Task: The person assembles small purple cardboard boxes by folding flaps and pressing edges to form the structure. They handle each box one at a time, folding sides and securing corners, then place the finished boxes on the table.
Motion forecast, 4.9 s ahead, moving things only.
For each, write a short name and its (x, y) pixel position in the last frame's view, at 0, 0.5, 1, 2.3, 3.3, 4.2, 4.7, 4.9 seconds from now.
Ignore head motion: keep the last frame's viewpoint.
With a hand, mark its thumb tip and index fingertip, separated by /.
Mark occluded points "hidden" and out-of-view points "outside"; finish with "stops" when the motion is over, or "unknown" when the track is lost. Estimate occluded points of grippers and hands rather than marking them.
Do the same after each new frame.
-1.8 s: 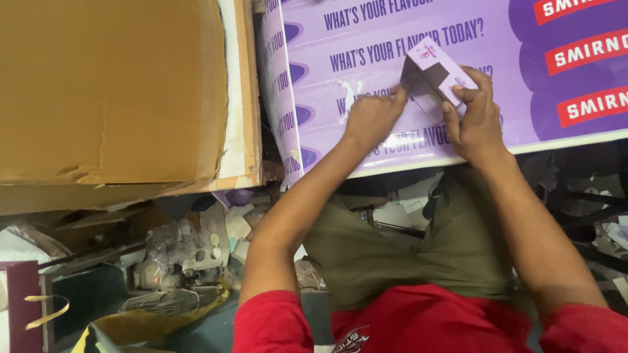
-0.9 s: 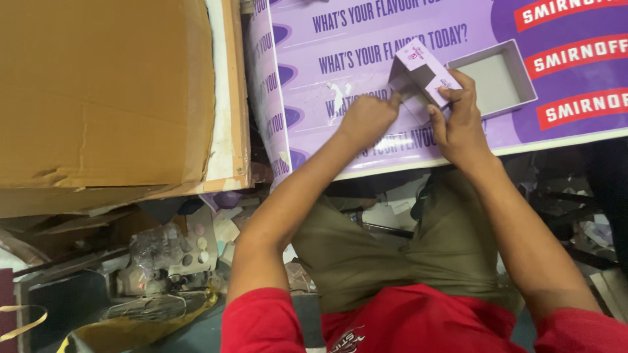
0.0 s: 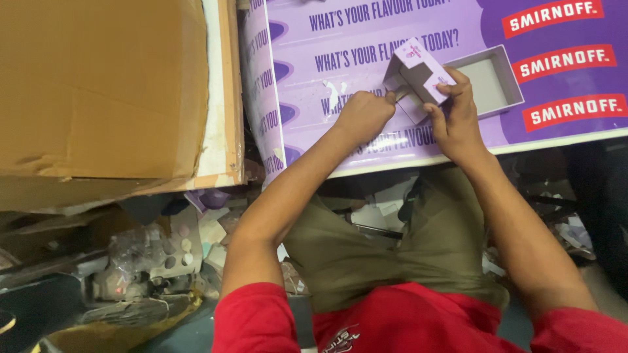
small purple cardboard box: (418, 81) (420, 80) (422, 84) (365, 124) (353, 120) (375, 107) stops
flat wooden creasing stick: (398, 95) (419, 116) (393, 64) (357, 94) (345, 90) (316, 110) (339, 97) (344, 105)
left hand: (384, 107)/(388, 95) (404, 128)/(405, 121) (377, 85)/(382, 61) (356, 102)/(353, 79) (340, 101)/(341, 77) (309, 121)/(309, 100) (331, 106)/(336, 83) (336, 117)/(341, 95)
right hand: (427, 104)/(444, 87) (429, 96)/(447, 79) (452, 65)/(459, 70) (383, 136)/(378, 131) (369, 142)/(367, 139) (359, 153)/(373, 126) (358, 150)/(397, 105) (358, 149)/(398, 107)

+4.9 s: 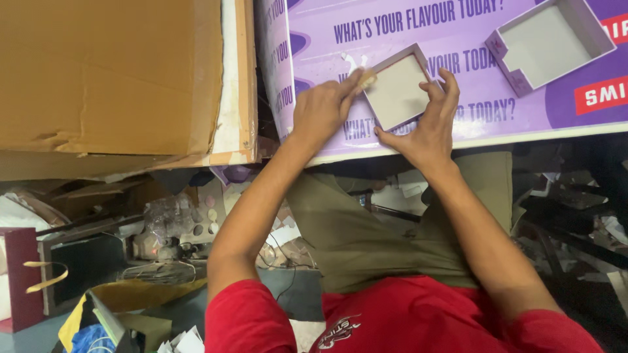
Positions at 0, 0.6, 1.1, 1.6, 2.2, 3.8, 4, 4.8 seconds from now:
small purple cardboard box: (399, 88) (396, 85) (399, 82) (400, 84) (400, 87) hidden hidden outside
flat wooden creasing stick: (365, 80) (388, 128) (386, 123) (387, 124) (345, 52) outside outside outside
left hand: (355, 94)/(362, 70) (377, 138)/(386, 113) (378, 129)/(383, 114) (380, 129)/(382, 112) (344, 64)/(337, 37) outside stops
right hand: (378, 129)/(425, 83) (375, 132)/(428, 81) (379, 130)/(422, 86) (375, 133)/(419, 89) (378, 132)/(413, 95) unknown

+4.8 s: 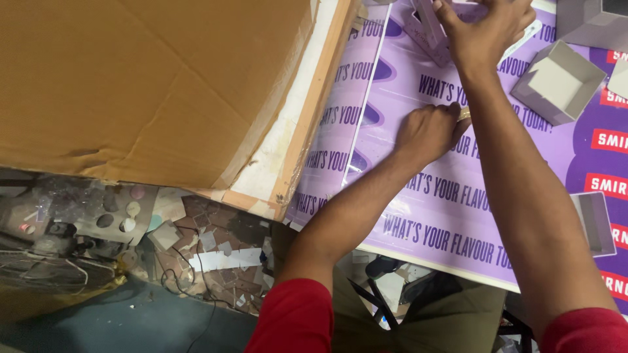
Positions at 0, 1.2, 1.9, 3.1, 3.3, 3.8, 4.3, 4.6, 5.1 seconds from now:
small purple cardboard box: (453, 12) outside stops
small purple cardboard box: (592, 224) (569, 223) (495, 210) (520, 181) (507, 179) (493, 178) (493, 173) (496, 167) (496, 167)
flat wooden creasing stick: (463, 115) (462, 108) (443, 107) (418, 113) (418, 112) (427, 179) (439, 155) (444, 198) hidden
left hand: (468, 120)/(450, 120) (463, 115)/(442, 114) (449, 112)/(438, 110) (418, 124)/(406, 123) (416, 127)/(405, 123) (414, 183)/(411, 179) (420, 161)/(426, 154) (426, 201)/(434, 193) (425, 185)/(431, 178)
right hand: (438, 6)/outside (517, 213)/(535, 208) (530, 207)/(531, 207) (526, 189)/(540, 168) (494, 199)/(517, 153) (483, 169)/(488, 129) (481, 171)/(488, 130) stops

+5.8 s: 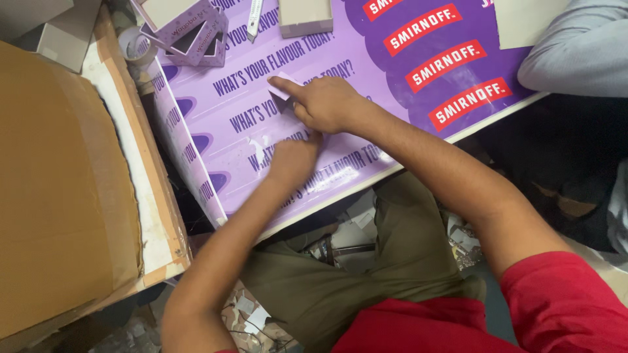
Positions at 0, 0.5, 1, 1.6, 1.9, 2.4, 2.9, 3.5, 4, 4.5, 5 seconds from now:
flat wooden creasing stick: hidden (285, 109) hidden hidden hidden hidden hidden hidden hidden (303, 143) (295, 124)
left hand: (305, 147)/(309, 134) (277, 128)/(277, 118) (305, 147)/(305, 137) (306, 149)/(302, 135) (306, 152)/(302, 141) (305, 166)/(302, 153) (306, 173)/(303, 160) (305, 171)/(302, 158) (302, 157)/(298, 145) (303, 145)/(297, 136) (294, 137)/(291, 124)
right hand: (300, 109)/(273, 77) (298, 108)/(271, 76) (299, 111)/(273, 78) (303, 118)/(277, 85) (301, 122)/(277, 91) (302, 125)/(277, 95) (299, 133)/(276, 102) (298, 127)/(275, 97) (299, 122)/(273, 90) (301, 119)/(274, 85) (303, 114)/(277, 82)

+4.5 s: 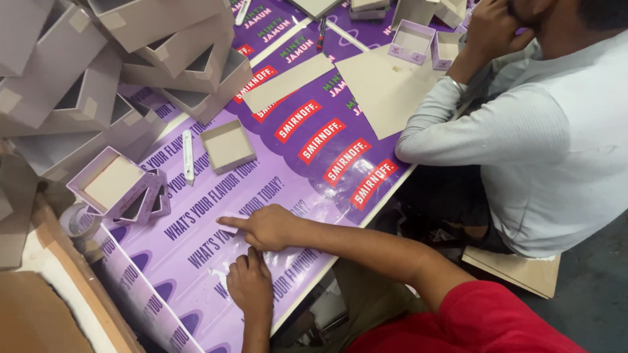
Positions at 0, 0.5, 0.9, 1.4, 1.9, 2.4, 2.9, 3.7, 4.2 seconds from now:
small purple cardboard box: (237, 231) (240, 227) (240, 229) (242, 228) (238, 227) (239, 227) (238, 228) (238, 228) (257, 213)
flat wooden creasing stick: (258, 252) (246, 238) (239, 234) hidden hidden hidden hidden hidden (281, 268)
left hand: (258, 254)/(251, 248) (248, 249)/(242, 239) (239, 248)/(235, 236) (269, 257)/(271, 248) (243, 241)/(236, 236) (272, 249)/(267, 241) (254, 247)/(249, 236) (261, 250)/(259, 244) (283, 280)/(277, 282)
right hand: (250, 236)/(219, 217) (251, 232)/(222, 213) (251, 231)/(223, 213) (250, 231)/(221, 212) (227, 232)/(221, 215) (227, 231)/(222, 216) (228, 231)/(222, 215) (229, 235)/(222, 217) (235, 207)/(220, 184)

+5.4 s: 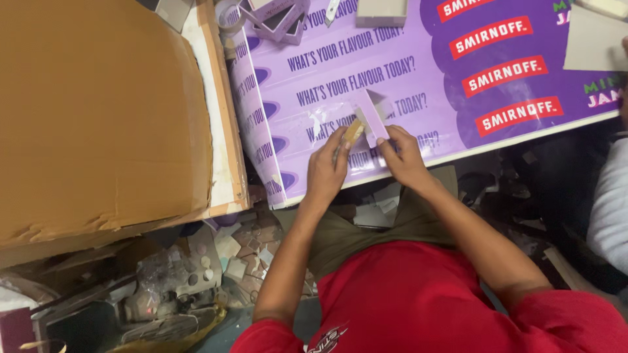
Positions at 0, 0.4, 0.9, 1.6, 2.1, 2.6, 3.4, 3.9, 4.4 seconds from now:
small purple cardboard box: (373, 118) (364, 128) (364, 128) (378, 120) stops
flat wooden creasing stick: (351, 133) (366, 115) (356, 103) (325, 109) (344, 117) (369, 145) (376, 162) (327, 124) (340, 128)
left hand: (348, 143)/(345, 126) (359, 128)/(363, 107) (351, 118)/(355, 100) (318, 119)/(317, 101) (341, 127)/(342, 109) (363, 159)/(365, 140) (366, 166)/(369, 149) (326, 137)/(324, 119) (337, 141)/(335, 125)
right hand: (378, 143)/(374, 136) (376, 145)/(368, 136) (373, 141)/(367, 132) (366, 159)/(369, 139) (366, 155)/(395, 113) (367, 155)/(397, 115) (366, 157)/(394, 118) stops

